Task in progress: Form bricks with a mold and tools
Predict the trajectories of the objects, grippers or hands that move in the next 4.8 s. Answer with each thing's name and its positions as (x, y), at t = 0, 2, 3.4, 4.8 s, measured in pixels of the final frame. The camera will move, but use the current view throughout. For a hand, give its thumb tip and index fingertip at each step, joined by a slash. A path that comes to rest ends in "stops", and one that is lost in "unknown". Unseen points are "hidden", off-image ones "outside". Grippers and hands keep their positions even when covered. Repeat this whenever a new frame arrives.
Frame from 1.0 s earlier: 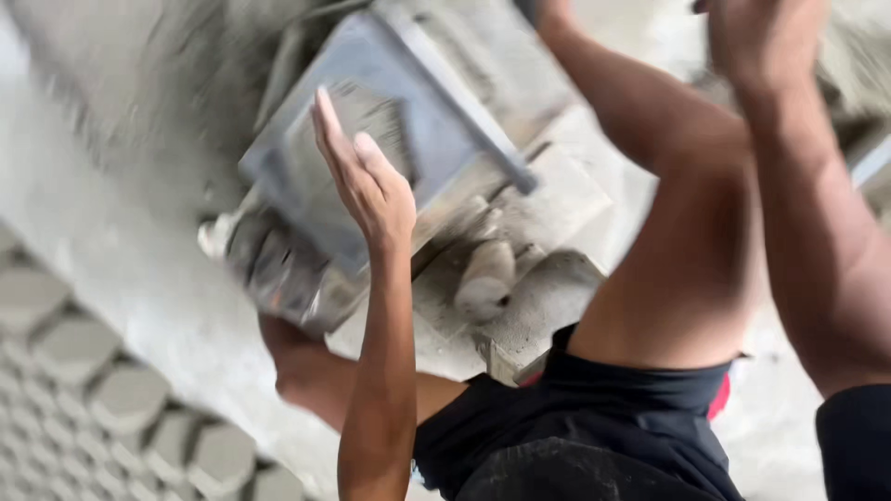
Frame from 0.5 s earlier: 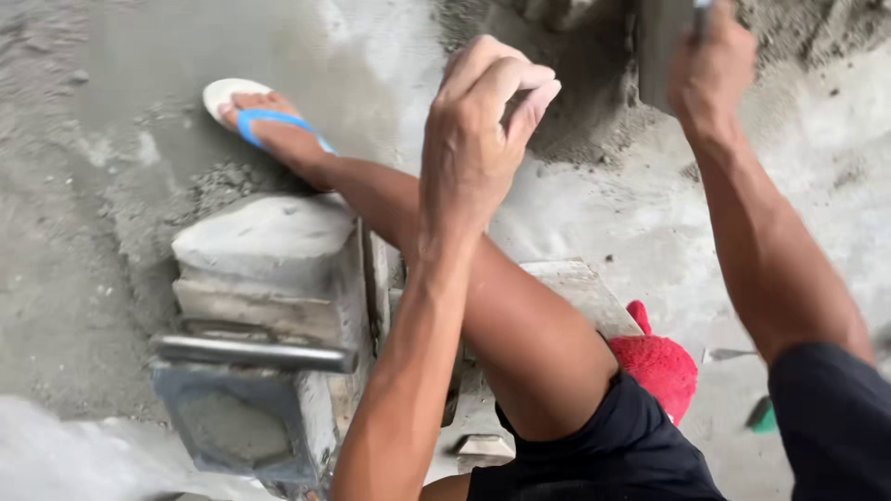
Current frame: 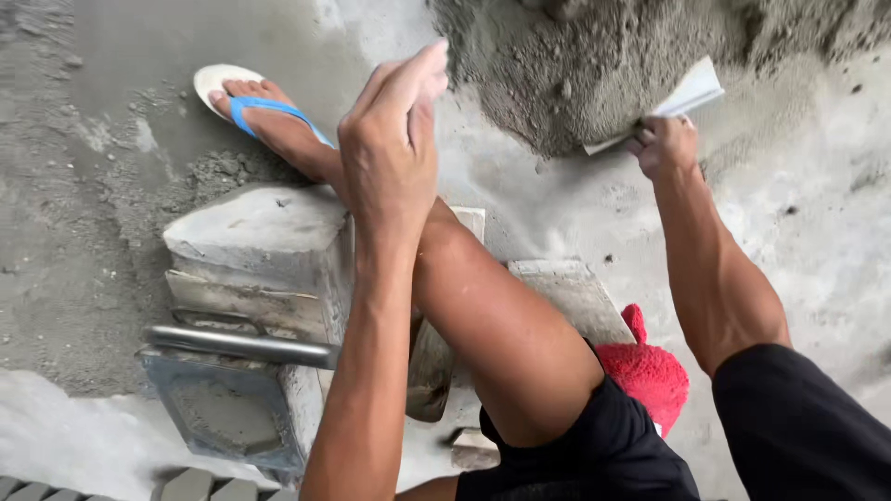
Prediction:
shiny flat metal scraper: (671, 103) (248, 500) (224, 458) (102, 457)
left hand: (423, 83)/(439, 40) outside outside outside
right hand: (643, 122)/(651, 116) (250, 442)/(256, 418) (230, 400)/(214, 386) (137, 393)/(170, 384)

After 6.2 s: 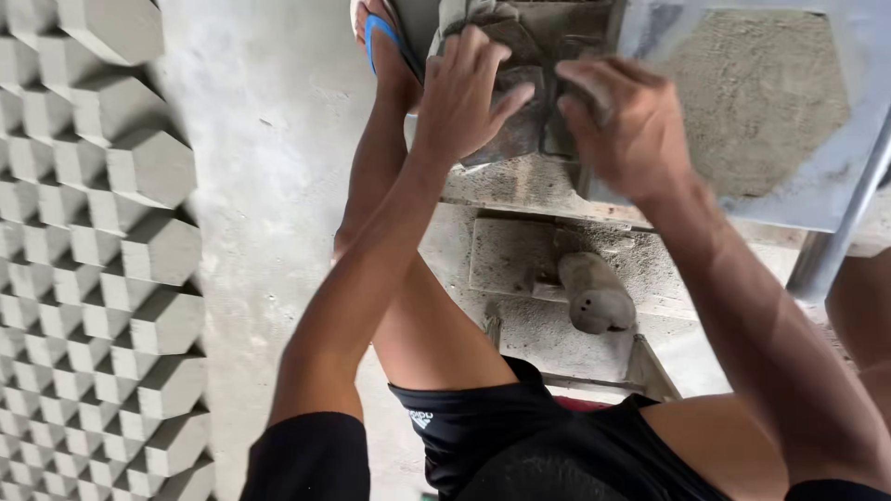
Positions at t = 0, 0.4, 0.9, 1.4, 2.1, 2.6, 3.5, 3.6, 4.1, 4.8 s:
metal mold with hexagonal cavity: (752, 111) (752, 111) (752, 111) (752, 111) (752, 111) (752, 111) (752, 111) (752, 111) (752, 111) (717, 123)
dark hexagonal press plate with handle: (498, 97) (486, 96) (715, 107) (762, 104) (773, 105) (773, 105) (773, 105) (773, 105) (773, 105) (729, 112)
steel pipe: (849, 209) (849, 209) (847, 158) (853, 165) outside (763, 171) (762, 193) (752, 196) outside hidden
left hand: (537, 88)/(505, 60) (513, 111)/(479, 77) (753, 143)/(734, 80) (786, 143)/(758, 88) (732, 172)/(735, 10) (706, 200)/(698, 44) (698, 206)/(693, 54) (701, 204)/(696, 54) (660, 41)/outside (568, 50)/(554, 74)
right hand: (576, 89)/(568, 70) (694, 120)/(702, 91) outside/(874, 183) outside outside (803, 122)/(779, 167) (793, 179)/(770, 204) (772, 167)/(742, 224) outside/(880, 243) unknown

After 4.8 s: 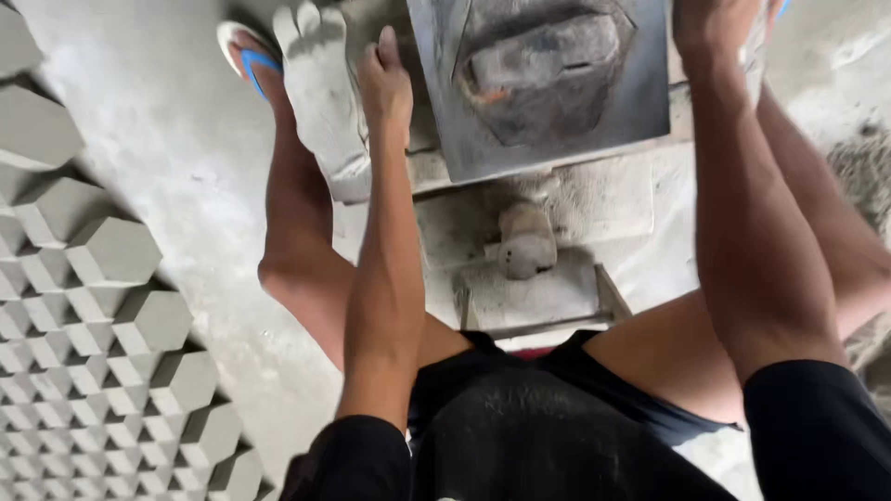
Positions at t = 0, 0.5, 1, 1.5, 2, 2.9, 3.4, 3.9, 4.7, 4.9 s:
metal mold with hexagonal cavity: (543, 70) (523, 17) (558, 276) (553, 238) (483, 251) stops
dark hexagonal press plate with handle: (543, 58) (521, 7) (555, 289) (558, 342) (539, 279) (339, 119) (325, 129) stops
hexagonal cement brick: hidden hidden hidden (523, 264) (523, 264) (523, 264) (523, 264) (530, 246) hidden hidden
left hand: (384, 49)/(390, 71) (364, 14)/(373, 18) (423, 237)/(434, 250) (447, 236)/(452, 243) (541, 307)/(529, 255) (362, 138)/(334, 99) (409, 229)/(447, 215) (418, 229)/(466, 225) unknown

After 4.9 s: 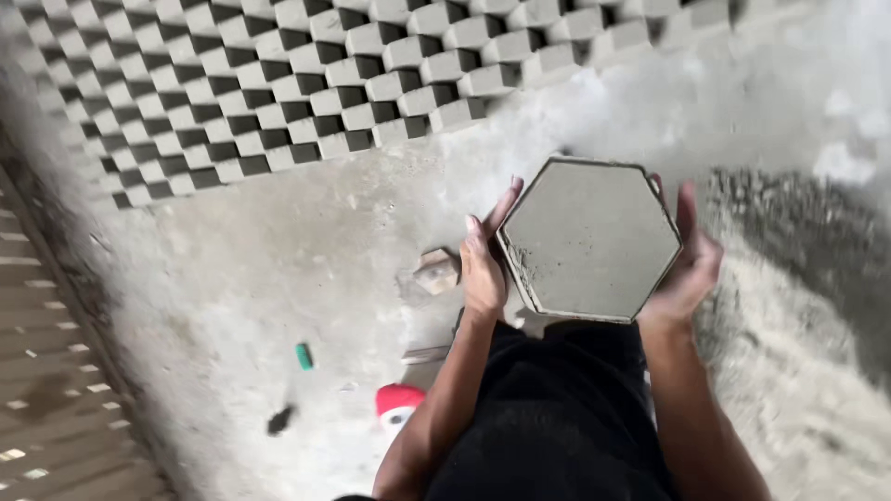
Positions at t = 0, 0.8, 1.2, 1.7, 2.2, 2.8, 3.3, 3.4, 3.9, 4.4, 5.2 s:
metal mold with hexagonal cavity: (495, 388) (495, 388) (495, 388) (495, 388) (495, 388) (495, 388) (495, 388) (495, 388) (495, 388) (450, 389) (570, 430)
hexagonal cement brick: (589, 239) (533, 116) (535, 119) (537, 122) hidden hidden hidden hidden hidden hidden hidden
flat black hexagonal base plate: hidden hidden hidden (522, 125) (525, 153) (463, 453) outside outside (593, 440) stops
left hand: (473, 212)/(515, 179) (494, 124)/(503, 131) (495, 119)/(498, 130) (498, 136)/(502, 134) (504, 201)/(512, 191) (499, 424)/(500, 404) (582, 469)/(579, 455) (574, 455)/(575, 440) (571, 403)/(574, 388) (459, 340)/(455, 335) (577, 374)/(579, 368)
right hand: (692, 229)/(676, 183) (561, 97)/(550, 101) (557, 96)/(545, 98) (563, 115)/(560, 117) (548, 119)/(542, 127) (423, 422)/(424, 419) outside outside (563, 444)/(566, 438) (469, 435)/(464, 435) (589, 482)/(580, 475)

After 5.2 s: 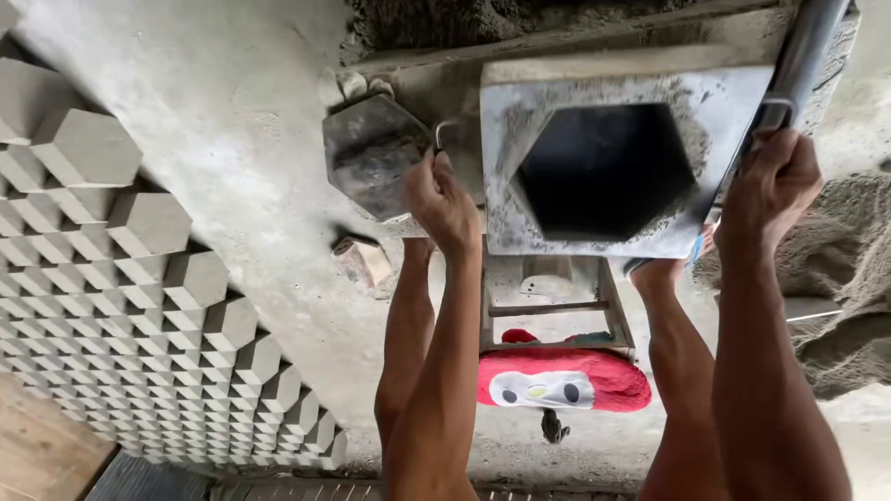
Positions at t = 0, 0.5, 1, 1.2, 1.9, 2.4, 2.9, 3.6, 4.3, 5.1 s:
metal mold with hexagonal cavity: (613, 160) (596, 172) stops
cement-coated metal scoop plate: outside outside outside outside outside outside outside (540, 10) (538, 169) (423, 192)
gray metal scoop plate: outside outside outside outside outside outside outside (809, 153) (679, 204) (821, 271)
left hand: (442, 160)/(433, 148) (519, 119)/(470, 72) (529, 78)/(487, 37) (516, 105)/(474, 53) outside outside outside (533, 39)/(524, 3) (520, 191)/(516, 141) (410, 197)/(408, 182)

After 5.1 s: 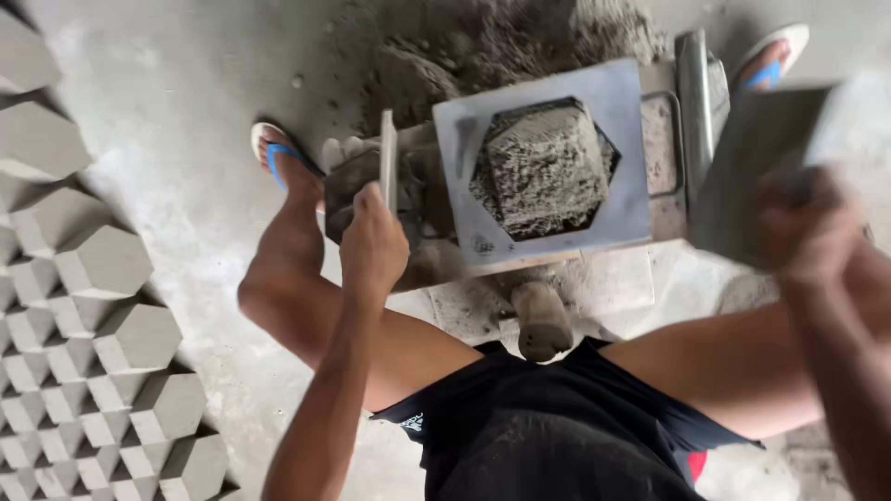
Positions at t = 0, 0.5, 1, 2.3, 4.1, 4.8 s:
steel pipe: (693, 125) (693, 125) (693, 125) (693, 125) (604, 223) (679, 140)
cement-coated metal scoop plate: (388, 164) outside outside stops
gray metal scoop plate: (759, 167) outside outside stops
wooden hexagonal tamper: hidden hidden hidden (298, 238) (553, 172) (571, 134)
left hand: (386, 217)/(384, 204) (425, 21)/(404, 26) (357, 136)/(357, 153) (307, 217)/(266, 170) (504, 156)/(498, 114) (572, 151)/(555, 97)
right hand: (772, 175)/(789, 198) outside (704, 44)/(712, 73) (734, 25)/(726, 34) (575, 162)/(588, 221) (690, 170)/(702, 154)

